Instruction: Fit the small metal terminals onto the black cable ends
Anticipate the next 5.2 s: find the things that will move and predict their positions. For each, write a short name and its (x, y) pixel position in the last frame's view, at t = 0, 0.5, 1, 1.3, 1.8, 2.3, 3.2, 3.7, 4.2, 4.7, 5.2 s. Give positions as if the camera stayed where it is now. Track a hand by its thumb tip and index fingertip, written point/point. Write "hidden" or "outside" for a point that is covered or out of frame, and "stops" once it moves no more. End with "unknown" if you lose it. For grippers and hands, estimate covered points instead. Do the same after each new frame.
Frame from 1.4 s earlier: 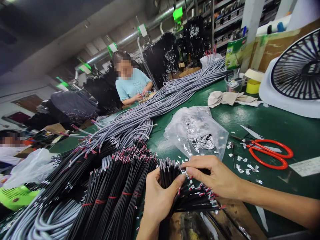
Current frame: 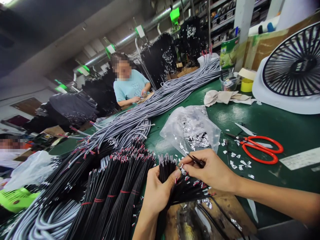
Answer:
left hand: (183, 171)/(179, 176) (180, 166)/(175, 177) (178, 167)/(178, 172) (179, 166)/(176, 166) (176, 167)/(174, 176) (183, 173)/(179, 174) (177, 166)/(177, 177) (177, 167)/(177, 171) (180, 170)/(178, 177) (182, 170)/(180, 173) (179, 166)/(178, 165)
right hand: (185, 166)/(180, 171) (178, 165)/(178, 160) (181, 161)/(176, 166) (182, 162)/(181, 170) (182, 161)/(177, 165) (185, 164)/(182, 169) (181, 163)/(173, 162) (181, 163)/(173, 164) (180, 165)/(176, 163) (185, 166)/(180, 169) (181, 159)/(176, 150)

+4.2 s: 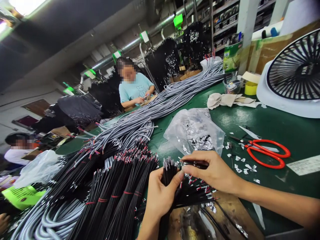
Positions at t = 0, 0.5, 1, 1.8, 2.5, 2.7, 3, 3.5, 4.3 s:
left hand: (184, 171)/(181, 179) (186, 172)/(184, 175) (183, 168)/(182, 167) (184, 171)/(181, 169) (188, 174)/(185, 175) (187, 174)/(184, 175) (184, 173)/(179, 180) (181, 169)/(179, 174) (178, 169)/(176, 170)
right hand: (184, 166)/(179, 165) (189, 168)/(183, 171) (185, 161)/(180, 152) (185, 163)/(180, 167) (188, 166)/(183, 167) (189, 165)/(181, 166) (186, 165)/(180, 169) (182, 164)/(180, 163) (184, 163)/(179, 167)

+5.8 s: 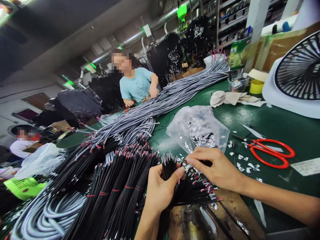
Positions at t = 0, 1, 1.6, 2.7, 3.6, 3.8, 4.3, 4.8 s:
left hand: (184, 168)/(183, 170) (192, 171)/(187, 178) (184, 164)/(181, 176) (185, 166)/(183, 170) (185, 164)/(183, 169) (184, 166)/(182, 172) (184, 166)/(182, 174) (189, 169)/(185, 169)
right hand: (188, 159)/(185, 166) (192, 162)/(186, 166) (189, 158)/(182, 152) (187, 166)/(183, 167) (188, 159)/(182, 151) (189, 161)/(182, 160) (189, 159)/(186, 167) (191, 162)/(186, 165)

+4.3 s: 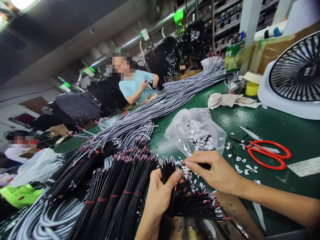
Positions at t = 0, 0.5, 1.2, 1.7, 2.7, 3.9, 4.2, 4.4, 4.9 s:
small dark thread snips: (203, 165) (205, 161) (203, 159) (197, 161) (202, 166) (196, 158) (201, 162) (200, 162) (201, 166)
left hand: (182, 170)/(180, 177) (188, 173)/(183, 173) (187, 173)/(184, 176) (184, 167)/(185, 175) (185, 171)/(181, 175) (181, 167)/(182, 174) (180, 168)/(179, 171) stops
right hand: (187, 163)/(185, 170) (190, 165)/(185, 169) (190, 166)/(184, 167) (185, 162)/(181, 157) (187, 166)/(182, 169) (185, 161)/(181, 153) (187, 159)/(182, 162) (187, 160)/(180, 159) (187, 162)/(180, 164)

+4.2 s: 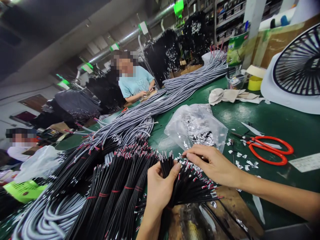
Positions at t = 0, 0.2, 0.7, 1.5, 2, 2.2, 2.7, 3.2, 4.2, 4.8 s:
bundle of short black cables: (173, 183) (172, 183) (173, 183) (174, 186) (176, 185) (175, 186) (176, 186) (176, 185) (180, 191) (176, 186)
left hand: (180, 164)/(179, 167) (180, 165)/(179, 168) (181, 164)/(178, 167) (184, 169)/(180, 173) (188, 171)/(181, 174) (188, 171)/(181, 175) (188, 170)/(184, 174) (189, 171)/(182, 174) (190, 171)/(187, 180) (184, 166)/(183, 168)
right hand: (187, 155)/(182, 158) (187, 157)/(180, 156) (187, 159)/(179, 161) (187, 159)/(181, 157) (189, 164)/(183, 168) (189, 165)/(183, 167) (190, 164)/(185, 167) (190, 165)/(183, 166) (189, 159)/(186, 163) (186, 164)/(176, 159)

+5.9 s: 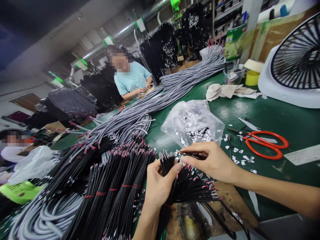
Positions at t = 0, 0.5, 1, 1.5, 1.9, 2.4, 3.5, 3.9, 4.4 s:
small dark thread snips: (197, 155) (197, 152) (196, 151) (195, 152) (198, 152) (200, 156) (200, 151) (202, 152) (200, 146)
left hand: (181, 162)/(179, 167) (185, 165)/(179, 169) (186, 166)/(185, 171) (179, 157)/(178, 165) (176, 159)/(176, 170) (181, 160)/(178, 164) (185, 165)/(183, 168) (185, 164)/(181, 168) (180, 158)/(182, 166)
right hand: (183, 157)/(178, 155) (185, 160)/(181, 163) (188, 159)/(183, 161) (183, 151)/(178, 145) (184, 154)/(178, 151) (184, 156)/(177, 156) (188, 159)/(182, 161) (185, 158)/(182, 160) (185, 149)/(184, 151)

